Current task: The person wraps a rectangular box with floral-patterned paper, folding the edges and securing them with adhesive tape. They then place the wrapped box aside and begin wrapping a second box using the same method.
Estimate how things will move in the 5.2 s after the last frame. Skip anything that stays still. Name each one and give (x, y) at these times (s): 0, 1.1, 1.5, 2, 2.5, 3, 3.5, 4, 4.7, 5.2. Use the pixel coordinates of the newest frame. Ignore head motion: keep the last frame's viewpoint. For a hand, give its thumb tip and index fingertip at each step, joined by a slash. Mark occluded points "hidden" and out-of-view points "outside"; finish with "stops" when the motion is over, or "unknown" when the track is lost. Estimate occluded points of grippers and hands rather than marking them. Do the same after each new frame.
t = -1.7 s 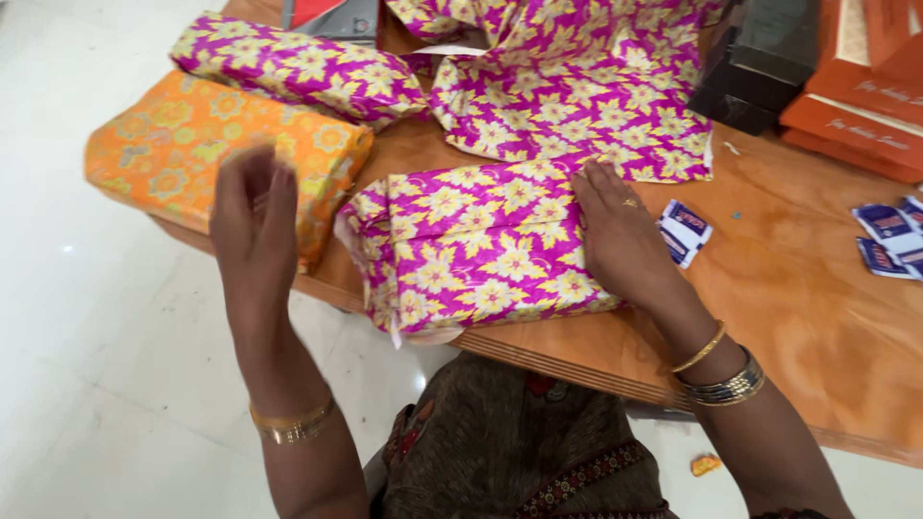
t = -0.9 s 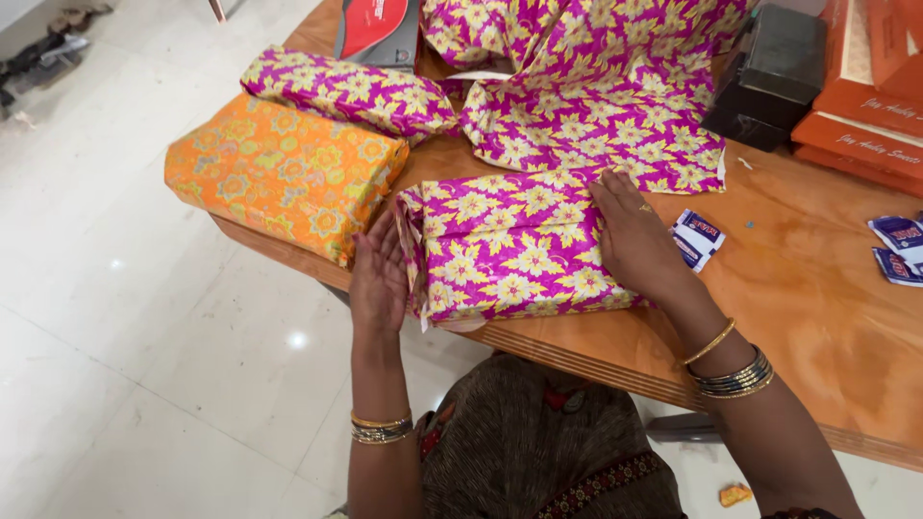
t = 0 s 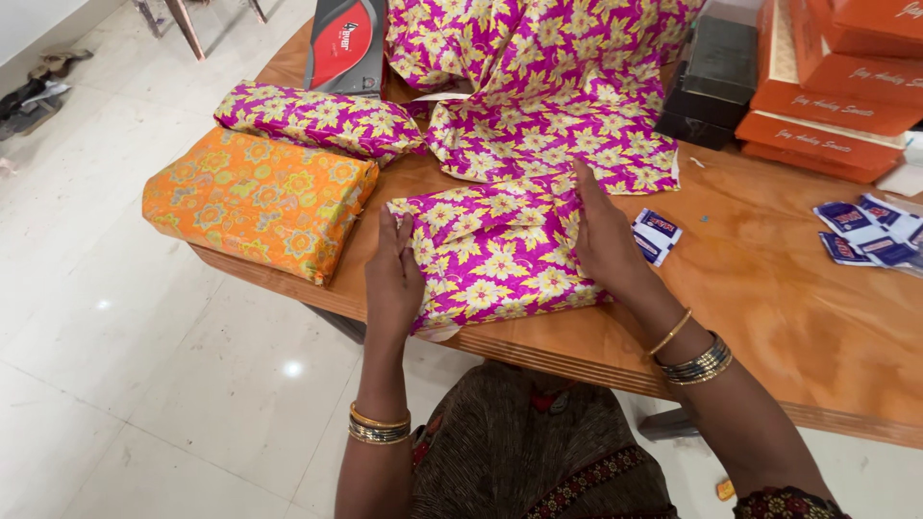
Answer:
box wrapped in magenta floral paper: (498, 251) (479, 180) (329, 168) (277, 178) stops
small bunch of blue and white gift labels: (655, 236) (655, 236) (655, 236) (655, 236) (655, 236) (655, 236) (655, 236) (655, 236) (672, 247) (670, 224)
left hand: (404, 248)/(382, 207) (384, 218)/(344, 178) (242, 181)/(170, 167) (193, 223)/(159, 192) (159, 188)/(170, 190) (170, 187)/(178, 195) (175, 188)/(164, 203) (423, 197)/(409, 165) (669, 221)/(654, 222) (662, 217)/(657, 193)
right hand: (585, 216)/(580, 160) (571, 182)/(581, 133) (416, 187)/(438, 140) (333, 226)/(325, 193) (321, 233)/(319, 195) (296, 279)/(315, 200) (301, 281)/(308, 202) (411, 249)/(410, 196) (673, 256)/(691, 220) (673, 233)/(678, 208)

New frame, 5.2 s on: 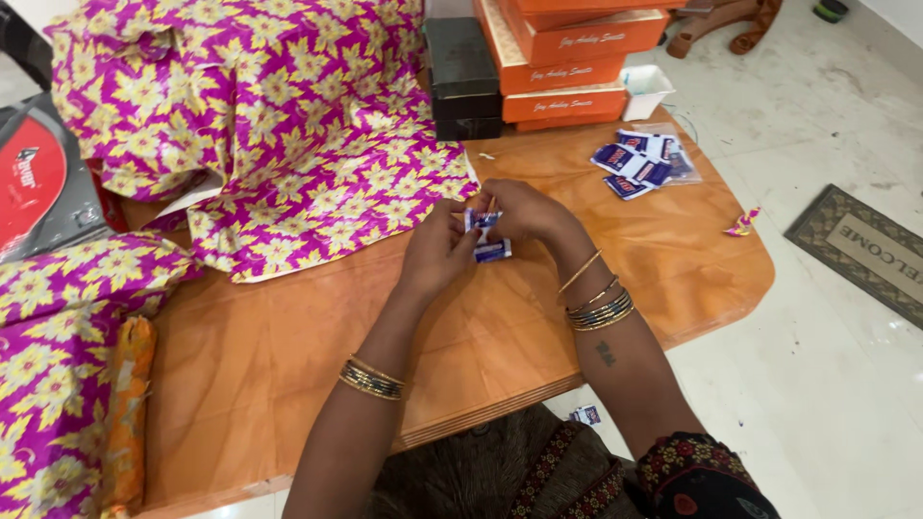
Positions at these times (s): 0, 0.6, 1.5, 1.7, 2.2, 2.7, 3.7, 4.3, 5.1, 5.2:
small bunch of blue and white gift labels: (486, 234) (589, 190) stops
sheet of magenta floral wrapping paper: (339, 180) (328, 173) (329, 190) (331, 197) (327, 201) (298, 221) (351, 281) (376, 282) (307, 267) (317, 275)
left hand: (476, 232)/(461, 210) (420, 211)/(383, 186) (426, 230)/(388, 238) (424, 230)/(395, 245) (337, 188)/(296, 182) (419, 234)/(377, 210) (492, 325)/(469, 313) (422, 307)/(413, 278) (258, 416)/(269, 380) (273, 406)/(292, 371)
right hand: (494, 236)/(487, 210) (443, 206)/(443, 171) (436, 232)/(434, 209) (436, 233)/(437, 218) (426, 251)/(428, 241) (409, 299)/(406, 279) (460, 124)/(457, 102) (329, 275)/(239, 297) (396, 359)/(388, 331) (394, 315)/(376, 292)

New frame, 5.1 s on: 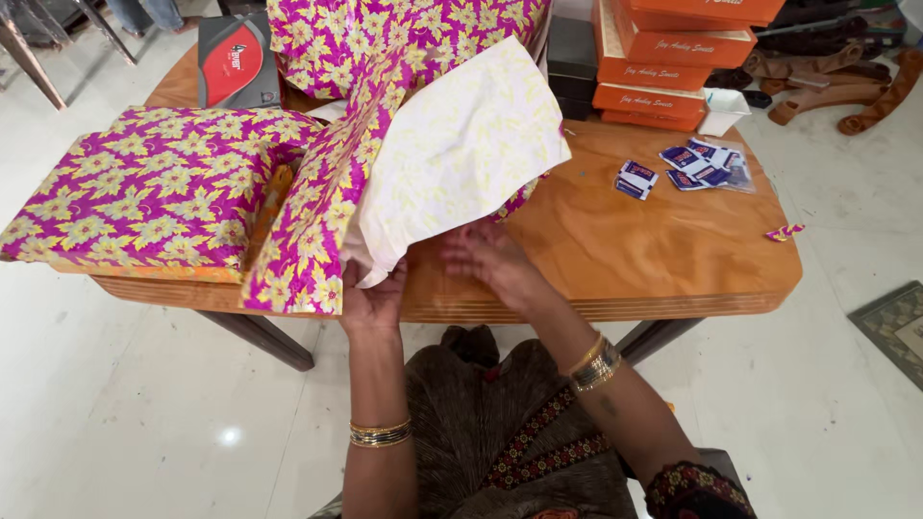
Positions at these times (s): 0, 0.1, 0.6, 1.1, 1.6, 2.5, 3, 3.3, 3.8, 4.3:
sheet of magenta floral wrapping paper: (411, 173) (419, 175) (490, 208) (492, 248) (465, 255) (463, 244) (458, 237) (457, 242) (455, 247) (442, 231)
left hand: (345, 262)/(360, 241) (357, 259)/(377, 242) (396, 256)/(398, 235) (367, 348)/(369, 358) (325, 238)/(289, 228) (497, 252)/(464, 209) (519, 235)/(491, 193) (525, 236)/(506, 195) (522, 239)/(508, 180) (523, 237)/(510, 177)
right hand: (461, 237)/(459, 226) (468, 212)/(457, 200) (709, 188)/(647, 154) (646, 242)/(674, 197) (672, 245)/(675, 221) (516, 235)/(533, 206) (521, 200)/(536, 179) (529, 173)/(531, 149) (525, 163)/(524, 154) outside/(680, 32)

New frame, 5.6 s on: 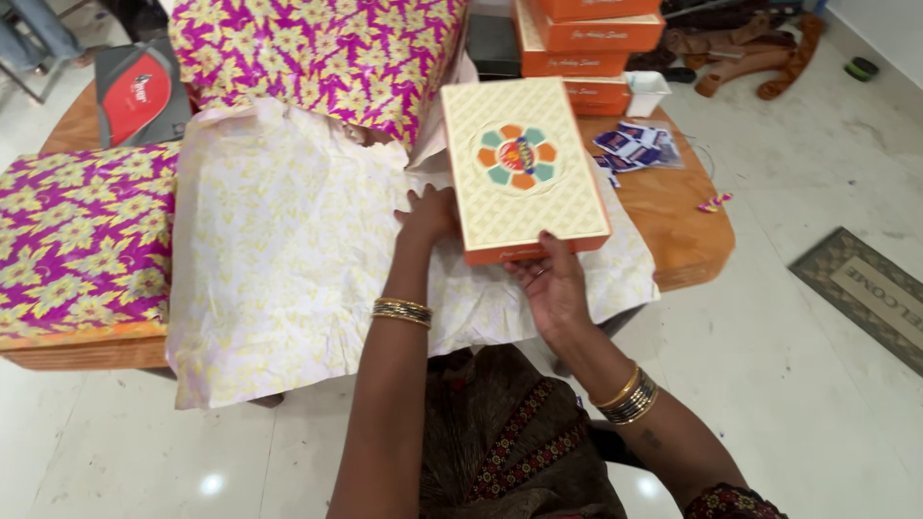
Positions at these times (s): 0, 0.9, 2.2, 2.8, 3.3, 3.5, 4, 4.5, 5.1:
orange sweets box with cream lid: (519, 166) (523, 213) (524, 214) (508, 218) (499, 221) (487, 225) (483, 238) (477, 230) (477, 230)
left hand: (464, 232)/(455, 198) (468, 209)/(458, 197) (467, 230)/(461, 206) (453, 233)/(439, 211) (460, 237)/(425, 217) (443, 240)/(419, 221) (448, 254)/(431, 240) (527, 221)/(497, 224) (510, 226)/(500, 232)
right hand: (547, 237)/(538, 232) (642, 255)/(630, 255) (579, 203)/(585, 205) (550, 211)/(560, 212) (550, 214)/(557, 217) (558, 204)/(563, 207) (514, 225)/(525, 226) (549, 208)/(536, 191) (556, 169)/(546, 169)

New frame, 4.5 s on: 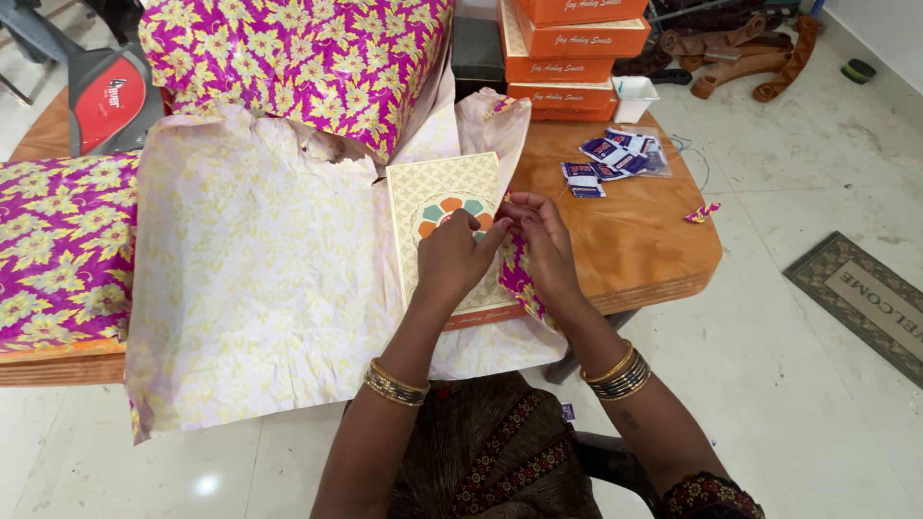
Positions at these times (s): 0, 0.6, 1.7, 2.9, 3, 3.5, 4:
sheet of magenta floral wrapping paper: (346, 274) (340, 268) (347, 278) (332, 288) (333, 289) (383, 283) (398, 298)
orange sweets box with cream lid: (454, 235) (454, 235) (454, 235) (451, 241) (452, 243) (516, 248) (516, 254)
left hand: (503, 227)/(474, 230) (486, 233)/(475, 239) (484, 234)/(477, 241) (436, 236)/(388, 213) (437, 235)/(395, 209) (493, 249)/(460, 217) (463, 181)/(453, 164)
right hand: (526, 215)/(513, 196) (539, 168)/(529, 168) (525, 89)/(491, 100) (454, 149)/(472, 126) (455, 146)/(475, 122) (509, 157)/(527, 125) (514, 167)/(542, 125)

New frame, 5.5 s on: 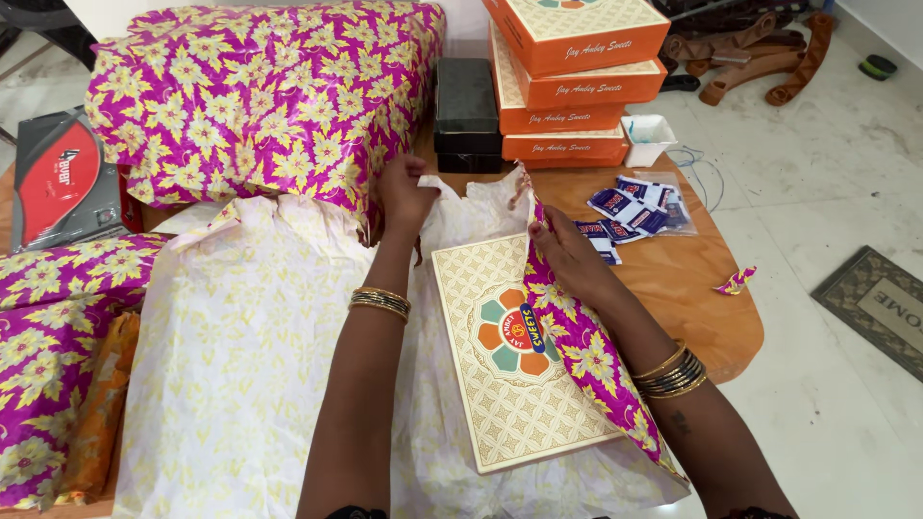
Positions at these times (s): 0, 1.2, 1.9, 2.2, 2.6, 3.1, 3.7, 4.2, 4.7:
sheet of magenta floral wrapping paper: (317, 368) (333, 367) (328, 368) (352, 382) (344, 392) (340, 389) (334, 406) (343, 401) (345, 382)
orange sweets box with cream lid: (519, 343) (516, 351) (507, 342) (502, 348) (506, 346) (502, 334) stops
left hand: (435, 191)/(421, 167) (480, 176)/(459, 151) (457, 184)/(442, 159) (513, 257)/(499, 230) (498, 250)/(479, 233) (489, 260)/(479, 221) (479, 259)/(477, 241) (480, 258)/(473, 236) (476, 258)/(473, 234)
right hand: (534, 224)/(528, 212) (521, 240)/(545, 205) (509, 262)/(522, 212) (515, 265)/(524, 212) (534, 330)/(547, 276) (601, 452)/(646, 386) (663, 465)/(663, 466) (651, 464)/(647, 467) (696, 427)/(706, 419)

